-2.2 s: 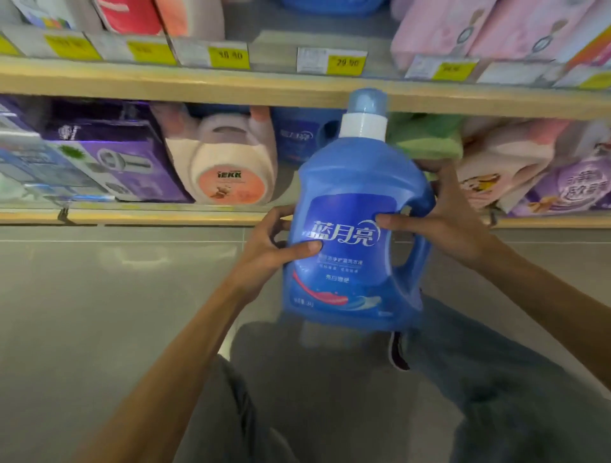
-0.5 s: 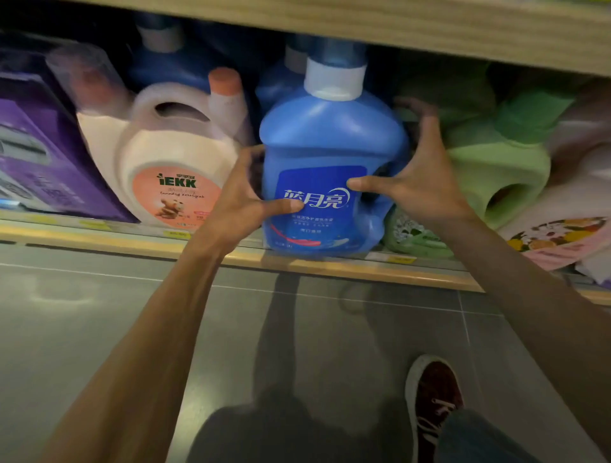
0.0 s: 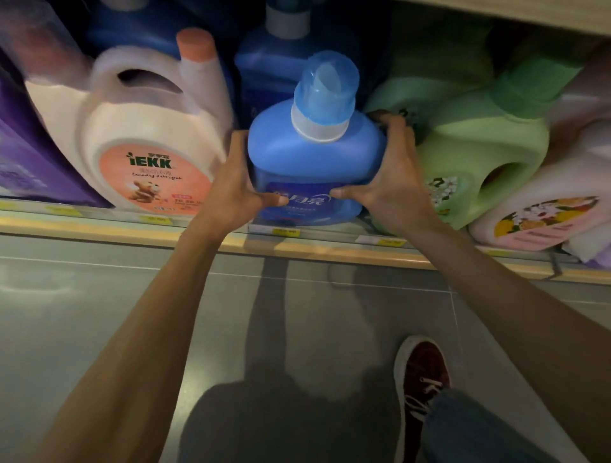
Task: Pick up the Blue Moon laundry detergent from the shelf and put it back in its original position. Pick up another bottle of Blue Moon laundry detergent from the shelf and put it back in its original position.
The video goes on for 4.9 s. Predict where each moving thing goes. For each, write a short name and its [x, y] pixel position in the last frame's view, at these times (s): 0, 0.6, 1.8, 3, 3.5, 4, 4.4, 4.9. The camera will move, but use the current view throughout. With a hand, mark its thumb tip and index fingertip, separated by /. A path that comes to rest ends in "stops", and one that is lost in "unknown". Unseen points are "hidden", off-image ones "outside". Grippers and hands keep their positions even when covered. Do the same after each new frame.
blue Blue Moon detergent bottle with dark blue label: [315, 158] [312, 145] [326, 145] stops
left hand: [285, 202]/[260, 145] [290, 172]/[268, 140] [226, 170]/[226, 144] unknown
right hand: [330, 198]/[370, 125] [326, 173]/[368, 102] [400, 222]/[406, 173] unknown

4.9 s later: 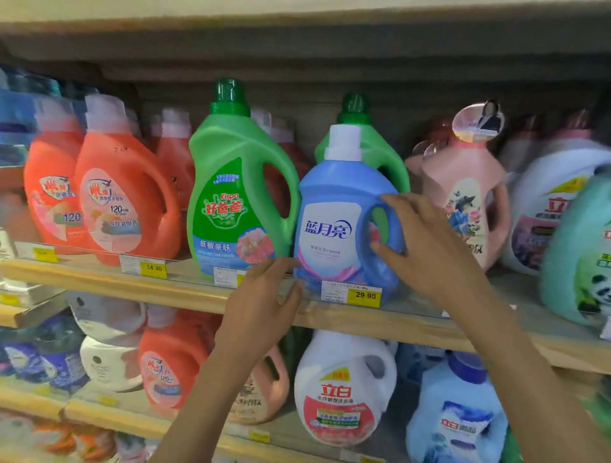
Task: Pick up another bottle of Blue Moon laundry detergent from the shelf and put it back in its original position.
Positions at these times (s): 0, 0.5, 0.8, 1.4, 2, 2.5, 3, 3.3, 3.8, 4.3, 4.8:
light blue Blue Moon detergent bottle with white label: [347, 221] [346, 224] [351, 223] [380, 218] [380, 220] [373, 217] [384, 220] [387, 272] [346, 431] outside outside
left hand: [298, 284]/[299, 264] [302, 268]/[299, 247] [321, 255]/[306, 224] [359, 259]/[338, 202] [361, 252]/[343, 207] [358, 263]/[341, 215] [363, 288]/[331, 220] [344, 371]/[323, 296] outside outside outside
right hand: [376, 244]/[384, 195] [333, 231]/[365, 160] [347, 230]/[369, 163] [388, 229]/[411, 165] [394, 230]/[413, 162] [398, 258]/[413, 178] [421, 265]/[474, 146] [435, 336]/[475, 200] outside/[409, 418] outside outside

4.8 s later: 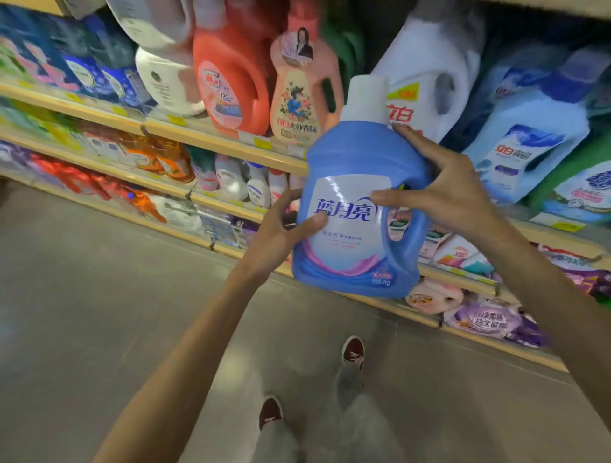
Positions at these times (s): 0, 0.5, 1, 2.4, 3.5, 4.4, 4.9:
light blue Blue Moon detergent bottle with white label: [361, 203] [338, 246] [322, 270] [338, 230] [346, 204] [342, 212] [344, 211]
left hand: [324, 215]/[315, 197] [314, 250]/[309, 238] [307, 274]/[303, 261] [322, 236]/[321, 224] [332, 222]/[326, 198] [325, 225]/[324, 208] [314, 241]/[314, 225]
right hand: [373, 196]/[391, 125] [346, 239]/[358, 198] [325, 269]/[333, 241] [339, 232]/[352, 207] [347, 220]/[365, 192] [344, 227]/[362, 208] [339, 258]/[352, 237]

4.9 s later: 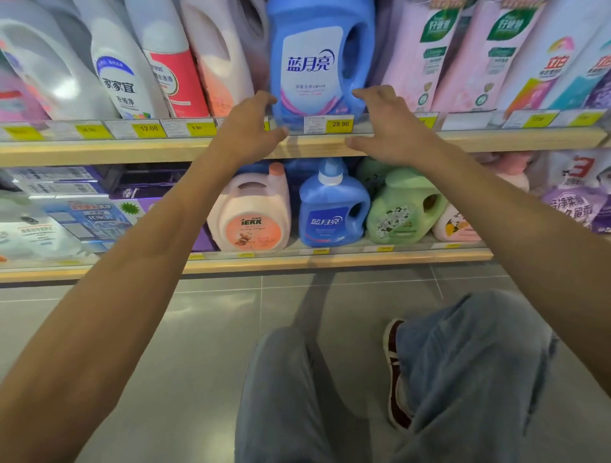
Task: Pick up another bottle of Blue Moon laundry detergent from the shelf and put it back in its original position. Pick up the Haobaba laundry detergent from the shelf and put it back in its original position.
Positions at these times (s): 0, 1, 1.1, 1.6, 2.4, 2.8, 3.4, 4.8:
left hand: [284, 128]/[272, 101] outside outside unknown
right hand: [348, 144]/[358, 94] outside outside unknown

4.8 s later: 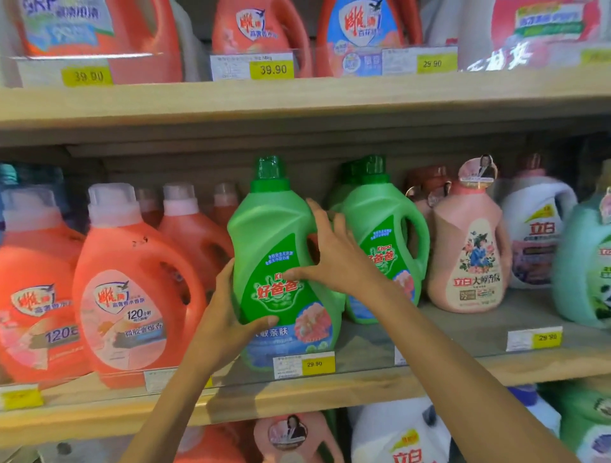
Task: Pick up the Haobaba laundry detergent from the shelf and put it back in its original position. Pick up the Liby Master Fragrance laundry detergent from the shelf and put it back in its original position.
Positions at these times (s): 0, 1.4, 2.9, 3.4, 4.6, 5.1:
green Haobaba detergent bottle: [284, 272] [413, 262] [404, 309] stops
pink Liby Master Fragrance detergent bottle: [294, 441] [294, 441] [294, 441] [294, 441] outside outside
left hand: [279, 322]/[244, 258] [427, 307]/[377, 251] outside outside outside outside
right hand: [283, 279]/[309, 197] [428, 267]/[451, 189] outside outside/[323, 462] outside/[328, 412] outside/[322, 457]

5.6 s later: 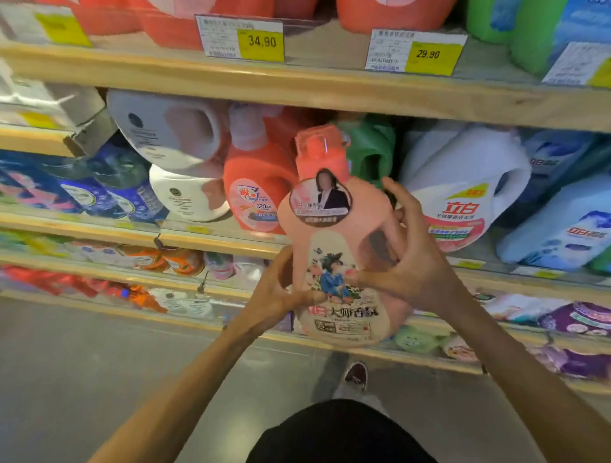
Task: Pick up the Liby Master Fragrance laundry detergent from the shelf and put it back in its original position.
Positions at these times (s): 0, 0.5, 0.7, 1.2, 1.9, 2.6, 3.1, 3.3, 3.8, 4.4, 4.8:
pink Liby Master Fragrance detergent bottle: [342, 253] [352, 360] [376, 393] outside outside outside outside outside outside outside outside
left hand: [326, 296]/[313, 253] [319, 378]/[317, 348] [341, 411]/[334, 373] outside outside outside outside outside outside outside outside
right hand: [348, 281]/[385, 183] [356, 369]/[386, 277] [382, 411]/[412, 301] outside outside unknown

